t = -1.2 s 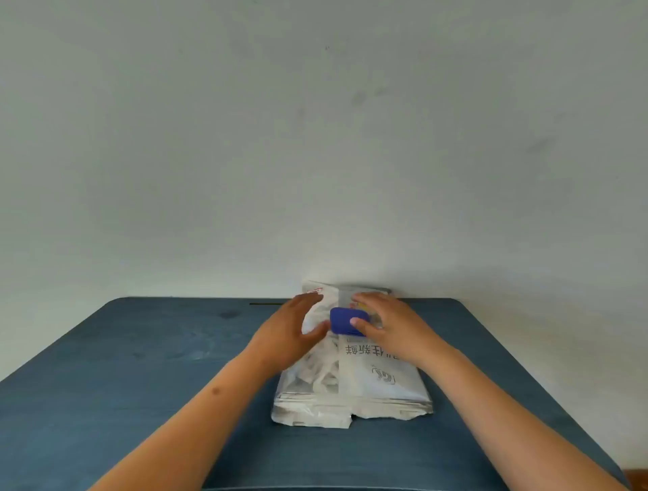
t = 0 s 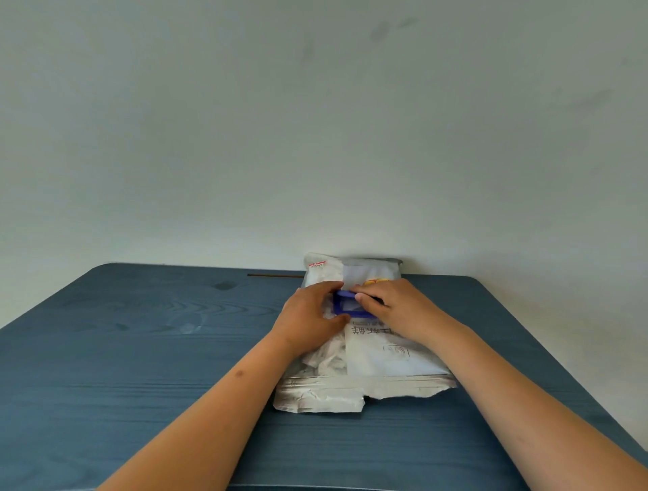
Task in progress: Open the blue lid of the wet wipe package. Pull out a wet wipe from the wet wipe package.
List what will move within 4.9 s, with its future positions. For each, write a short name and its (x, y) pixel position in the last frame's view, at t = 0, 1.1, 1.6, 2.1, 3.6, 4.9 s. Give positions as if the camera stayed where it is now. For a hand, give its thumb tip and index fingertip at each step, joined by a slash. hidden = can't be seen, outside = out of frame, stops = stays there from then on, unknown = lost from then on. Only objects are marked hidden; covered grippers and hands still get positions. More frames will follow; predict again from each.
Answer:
blue plastic flip lid: (354, 298) (356, 270) stops
translucent seal flap: hidden (359, 300) (359, 300) (360, 295) (333, 300) (332, 299)
left hand: (347, 314)/(342, 281) (348, 313)/(349, 291) (350, 313)/(352, 294) (368, 308)/(352, 289) (327, 293)/(317, 305) (324, 292)/(315, 304)
right hand: (358, 295)/(349, 299) (371, 263)/(381, 269) (372, 287)/(375, 302) (384, 282)/(372, 296) (362, 299)/(360, 295) (367, 271)/(365, 283)

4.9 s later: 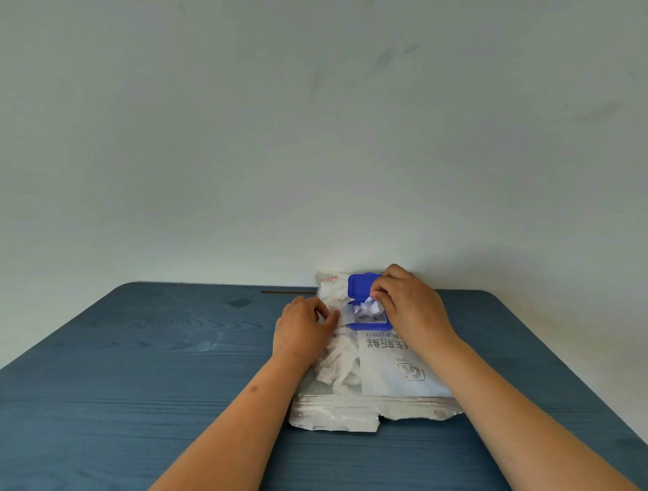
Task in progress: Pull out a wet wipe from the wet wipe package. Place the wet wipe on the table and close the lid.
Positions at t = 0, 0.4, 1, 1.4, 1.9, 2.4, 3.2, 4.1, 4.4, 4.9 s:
blue plastic flip lid: (363, 285) (363, 285) (363, 285) (363, 285) (363, 285) (363, 285) (363, 285) (363, 285) (374, 289) (372, 317)
crumpled white wet wipe: (370, 307) (374, 301) (402, 265) (463, 302) (461, 321) (470, 324) stops
translucent seal flap: (344, 316) (345, 316) (348, 316) (346, 316) (347, 313) (340, 312) (378, 315) (375, 313) (375, 313) hidden
left hand: (336, 309)/(327, 320) (336, 309)/(327, 320) (338, 311)/(330, 322) (336, 310)/(327, 322) (336, 311)/(327, 322) (331, 308)/(324, 317) (362, 313)/(371, 318) (350, 290)/(361, 281) (361, 302)/(360, 268) (361, 321)/(369, 311)
right hand: (378, 288)/(376, 299) (387, 276)/(385, 284) (421, 257)/(417, 263) (485, 288)/(483, 297) (484, 319)/(482, 327) (392, 312)/(385, 320) (399, 306)/(386, 304) (386, 304)/(387, 320) (391, 307)/(397, 264) (386, 328)/(380, 317)

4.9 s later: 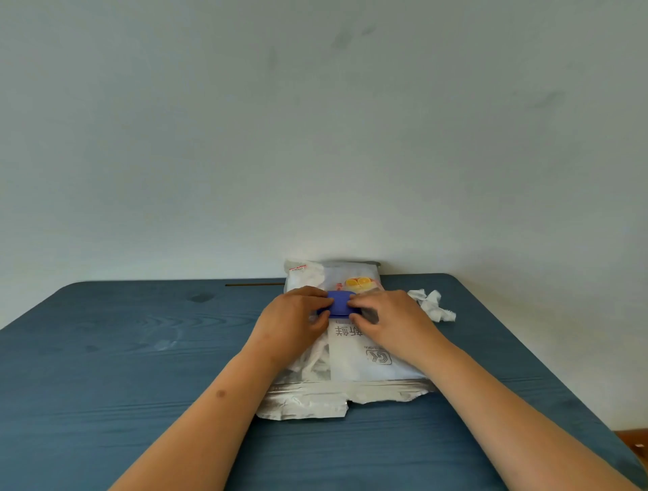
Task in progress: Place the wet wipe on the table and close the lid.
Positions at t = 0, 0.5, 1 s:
left hand: (327, 309)/(335, 298) (324, 315)/(326, 313) (327, 318)/(328, 315)
right hand: (352, 314)/(346, 304) (354, 317)/(351, 325) (356, 321)/(355, 326)

